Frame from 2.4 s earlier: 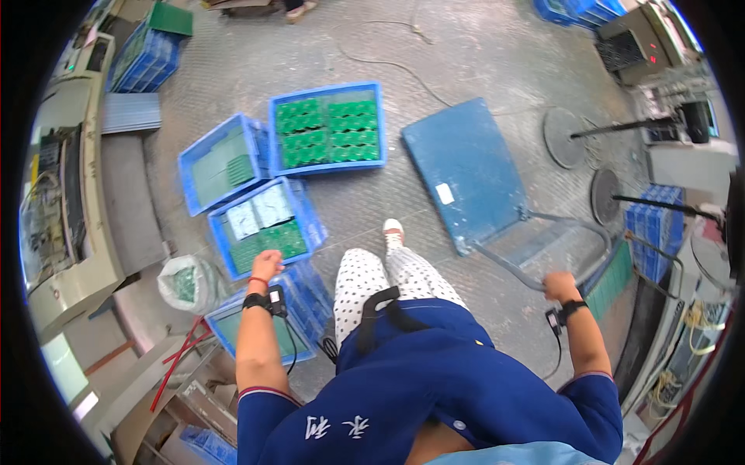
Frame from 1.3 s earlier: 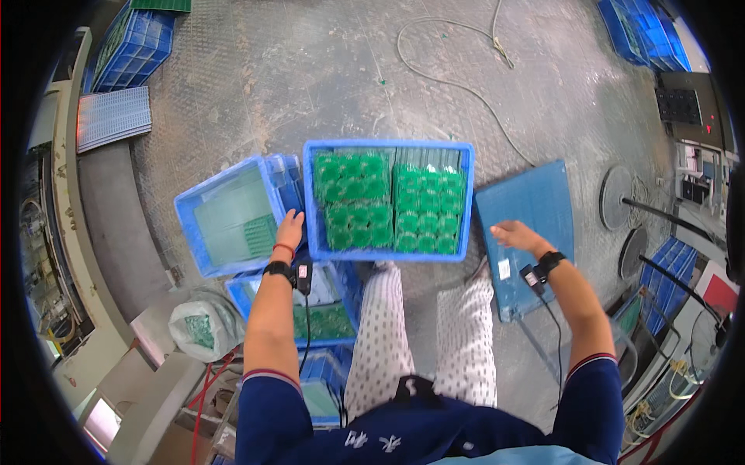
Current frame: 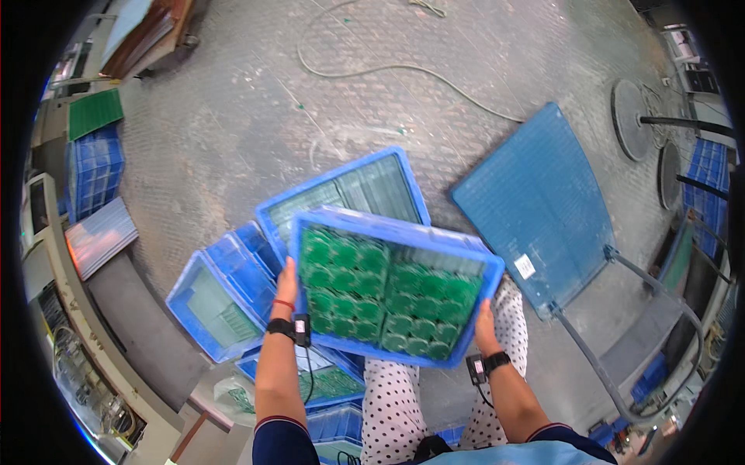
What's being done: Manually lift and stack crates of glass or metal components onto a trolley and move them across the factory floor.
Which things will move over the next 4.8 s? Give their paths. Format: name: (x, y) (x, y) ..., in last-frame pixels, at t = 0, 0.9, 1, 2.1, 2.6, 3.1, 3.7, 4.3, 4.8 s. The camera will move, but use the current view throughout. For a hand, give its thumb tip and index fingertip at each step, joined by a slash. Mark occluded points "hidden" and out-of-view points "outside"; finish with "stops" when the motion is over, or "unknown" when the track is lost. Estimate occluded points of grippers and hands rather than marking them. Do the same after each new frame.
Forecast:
blue platform trolley with metal handle: (549, 227) (549, 227) (549, 227) (575, 250) (584, 260) (604, 281) (608, 290) (563, 327) (533, 351)
blue crate of bright green circuit boards: (390, 291) (468, 276) (479, 269) (504, 255) (494, 239) (514, 250) (536, 249) (589, 387) (589, 387)
left hand: (288, 259)/(295, 261) (361, 301)/(373, 294) (375, 297)/(388, 291) (424, 269)/(437, 262) (407, 261)/(417, 256) (450, 306)/(457, 291) (489, 312)/(491, 307) (577, 463)/(576, 444) outside
right hand: (485, 299)/(470, 301) (555, 233)/(548, 245) (563, 224)/(556, 236) (674, 375)/(686, 375) (661, 398)/(657, 400) (654, 409)/(646, 410) (644, 411)/(643, 409) outside/(564, 457) (657, 382)/(650, 385)

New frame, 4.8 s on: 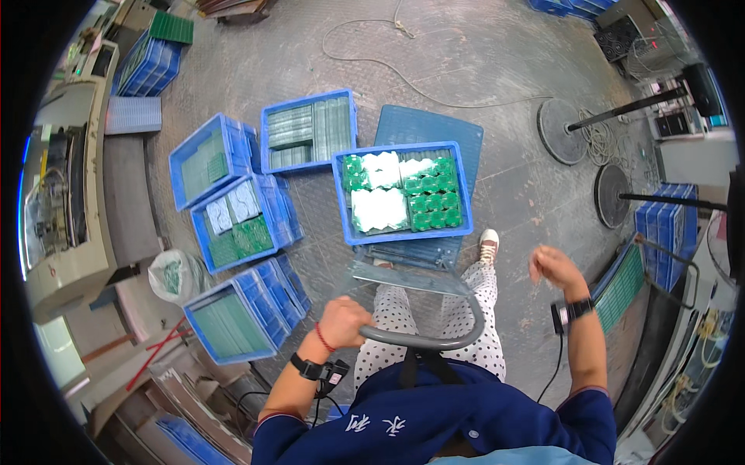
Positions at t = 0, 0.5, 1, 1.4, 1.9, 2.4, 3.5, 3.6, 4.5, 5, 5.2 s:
blue platform trolley with metal handle: (417, 250) (423, 251) (417, 253) (411, 261) (398, 271) (391, 284) (447, 302) (448, 300) (468, 274) (474, 281) (472, 284)
blue crate of bright green circuit boards: (403, 193) (403, 193) (405, 206) (411, 218) (411, 226) (408, 230) (432, 285) (432, 285) (452, 236) (457, 243) (454, 247)
left hand: (369, 329)/(362, 328) (405, 378)/(402, 381) (401, 369)/(405, 379) (420, 360)/(423, 371) (435, 356)/(434, 371) (447, 356)/(443, 356) (370, 346)/(367, 342) (369, 341)/(367, 337) (413, 252)/(410, 255) (417, 270)/(415, 273) (421, 270)/(417, 274)
right hand: (539, 253)/(533, 263) (473, 209)/(475, 217) (447, 190)/(447, 190) (461, 226)/(459, 224) (470, 230)/(468, 228) (475, 240)/(477, 233) (461, 358)/(475, 347) (465, 358)/(480, 349) (509, 355)/(510, 362) (509, 344)/(513, 352) (513, 360)/(516, 366)

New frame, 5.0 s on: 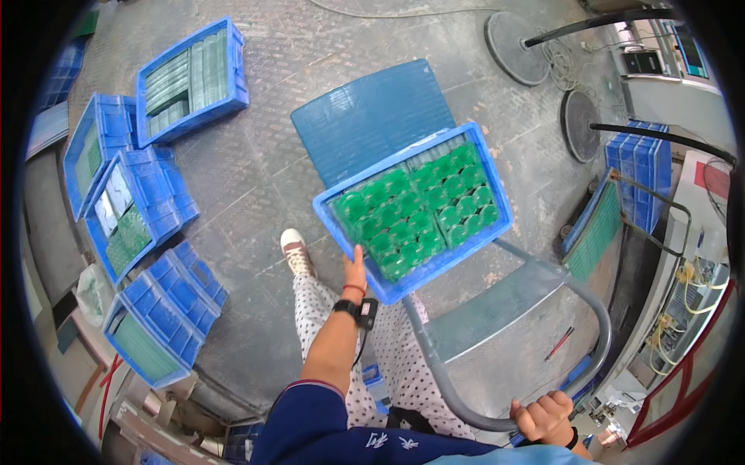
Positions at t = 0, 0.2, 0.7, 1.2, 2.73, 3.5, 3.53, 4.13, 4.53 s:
blue platform trolley with metal handle: (452, 277) (446, 275) (433, 260) (441, 259) (342, 98) stops
blue crate of bright green circuit boards: (417, 212) (413, 215) (402, 193) (413, 196) (449, 227) stops
blue crate of grey-green board stacks: (189, 81) (189, 81) (189, 81) (189, 81) (189, 81) (190, 88) (190, 89) (206, 103) (226, 97)
left hand: (356, 246)/(354, 246) (362, 245)/(357, 247) (345, 224)/(340, 225) (367, 236)/(354, 236) (202, 129)/(214, 135) (205, 167)/(214, 171) (205, 167)/(215, 172) (210, 187)/(217, 191) (175, 114)/(172, 113)
right hand: (522, 398)/(529, 415) (523, 408)/(529, 421) (517, 416)/(524, 430) (543, 392)/(549, 408) (226, 89)/(248, 103) (248, 60)/(259, 61) (247, 61)/(259, 62) (258, 128)/(267, 127) (280, 162)/(296, 157)

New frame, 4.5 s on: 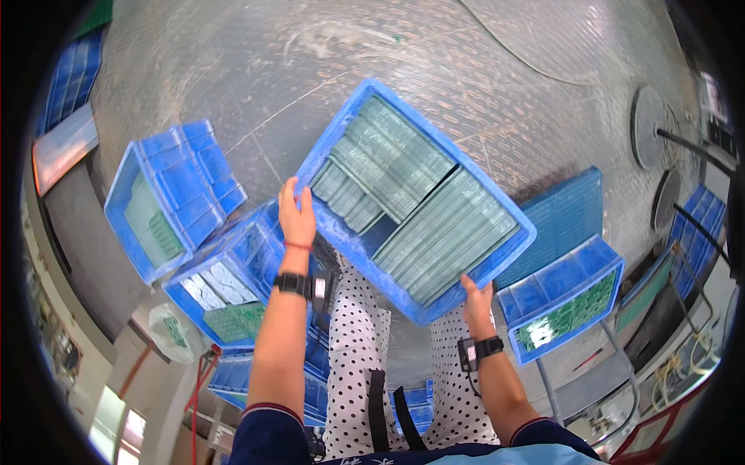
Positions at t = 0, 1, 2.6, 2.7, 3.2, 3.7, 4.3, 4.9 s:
blue platform trolley with metal handle: (559, 232) (559, 232) (559, 232) (559, 232) (559, 232) (559, 232) (529, 377) (516, 393)
blue crate of grey-green board stacks: (413, 203) (419, 237) (564, 244) stops
left hand: (305, 189)/(295, 180) (350, 139)/(336, 126) (532, 201)/(549, 172) (438, 220)/(435, 185) (286, 326)/(278, 317) (323, 394)/(323, 392) (324, 402)/(326, 401) (316, 402)/(316, 397)
right hand: (465, 277)/(474, 265) (428, 303)/(436, 294) (489, 277)/(475, 267) (489, 281)/(471, 270) (535, 330)/(533, 336) (537, 351)/(533, 354) (532, 403)/(544, 396) (525, 407)/(527, 404)

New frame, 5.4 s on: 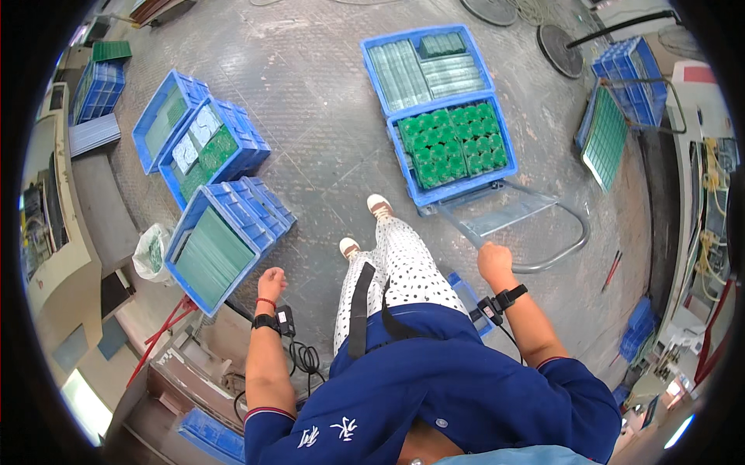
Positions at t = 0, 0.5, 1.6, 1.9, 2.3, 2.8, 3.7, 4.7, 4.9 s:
blue platform trolley with metal handle: (477, 200) (482, 196) (519, 211) (534, 222) (523, 219) stops
blue crate of pale green sheets: (211, 253) (211, 253) (211, 253) (211, 253) (211, 253) (211, 253) (221, 252) (247, 254) (247, 257)
left hand: (281, 270)/(282, 271) (274, 245)/(275, 248) (270, 226)/(271, 230) (260, 249)/(262, 252) (232, 301)/(235, 302) (184, 295)/(193, 296) (189, 273)/(201, 277) (214, 290)/(229, 295) (214, 295)/(227, 299)
right hand: (486, 253)/(489, 253) (505, 246)/(507, 247) (551, 260)/(551, 260) (556, 272)/(559, 270) (469, 132)/(474, 138) (247, 191)/(261, 187) (256, 220)/(263, 214) (281, 205)/(287, 200) (277, 208)/(284, 203)

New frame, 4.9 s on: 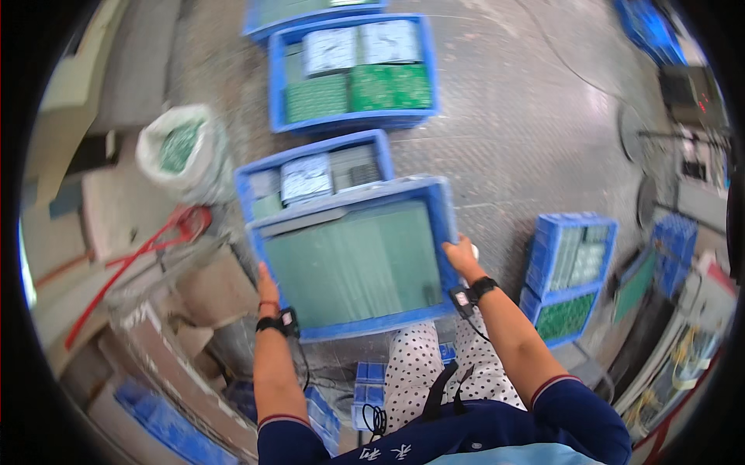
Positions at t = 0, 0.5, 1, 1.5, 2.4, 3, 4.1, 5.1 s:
blue platform trolley with metal handle: (579, 360) (579, 360) (579, 360) (579, 360) (579, 360) (579, 360) (568, 377) (572, 366)
blue crate of pale green sheets: (355, 263) (394, 265) (456, 309) (546, 312) (571, 320) (559, 306) (561, 319) (556, 304)
left hand: (258, 264)/(266, 267) (302, 250)/(301, 254) (364, 283)/(357, 284) (513, 281)/(491, 278) (556, 304)/(533, 308) (562, 291)/(542, 295) (555, 327)/(531, 322) (555, 302)/(532, 300)
right hand: (445, 244)/(448, 237) (473, 256)/(475, 249) (522, 321)/(524, 315) (576, 336)/(574, 331) (588, 335)/(588, 329) (611, 400)/(612, 401) (590, 414)/(587, 415) (593, 406)/(590, 409)

